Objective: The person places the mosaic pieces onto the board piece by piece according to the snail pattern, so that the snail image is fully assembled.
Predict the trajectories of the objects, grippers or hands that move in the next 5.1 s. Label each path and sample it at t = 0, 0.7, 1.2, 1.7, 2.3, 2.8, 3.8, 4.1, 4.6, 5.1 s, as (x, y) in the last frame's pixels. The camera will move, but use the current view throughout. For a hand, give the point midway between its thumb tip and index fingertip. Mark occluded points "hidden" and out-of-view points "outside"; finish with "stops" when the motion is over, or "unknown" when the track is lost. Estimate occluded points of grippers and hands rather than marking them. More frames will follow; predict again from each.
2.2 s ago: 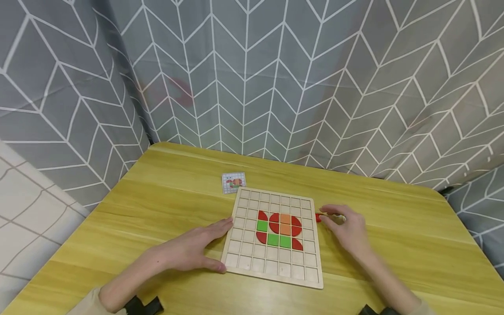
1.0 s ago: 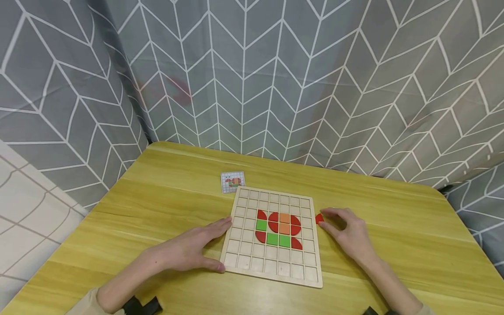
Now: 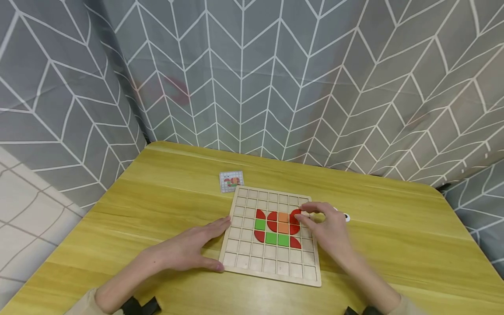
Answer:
red quarter-circle mosaic piece: (296, 214) (257, 214) (252, 212) stops
white round eye piece: (346, 217) (346, 217) (346, 217) (346, 217) (346, 217) (346, 217) (343, 218) (343, 218) (324, 211) (283, 206)
right hand: (298, 215) (257, 215) (250, 213) (249, 214) (294, 210) (344, 217) (346, 220) (345, 221) (325, 214) (282, 208)

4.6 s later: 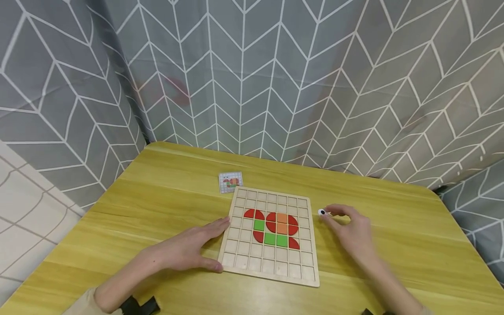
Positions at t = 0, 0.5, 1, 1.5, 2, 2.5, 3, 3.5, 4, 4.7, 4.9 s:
white round eye piece: (322, 212) (282, 207) (263, 205) stops
white round eye piece: (332, 212) (332, 212) (332, 212) (332, 212) (332, 212) (332, 212) (330, 212) (329, 213) (328, 213) (316, 206) (295, 208)
right hand: (323, 214) (281, 209) (260, 207) (258, 206) (266, 205) (314, 209) (331, 214) (330, 214) (330, 215) (315, 209) (295, 210)

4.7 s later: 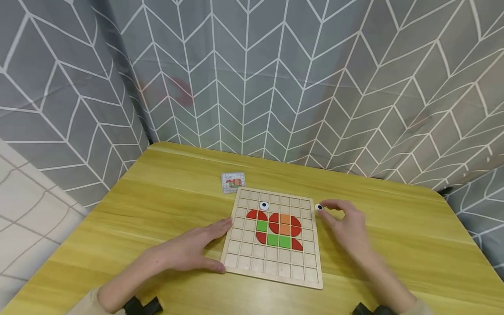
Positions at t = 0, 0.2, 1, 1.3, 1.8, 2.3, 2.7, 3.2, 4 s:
white round eye piece: (319, 207) (299, 209) (256, 205) stops
right hand: (319, 210) (299, 211) (253, 206) (251, 204) (250, 205) (270, 208) (325, 222) (360, 236) unknown

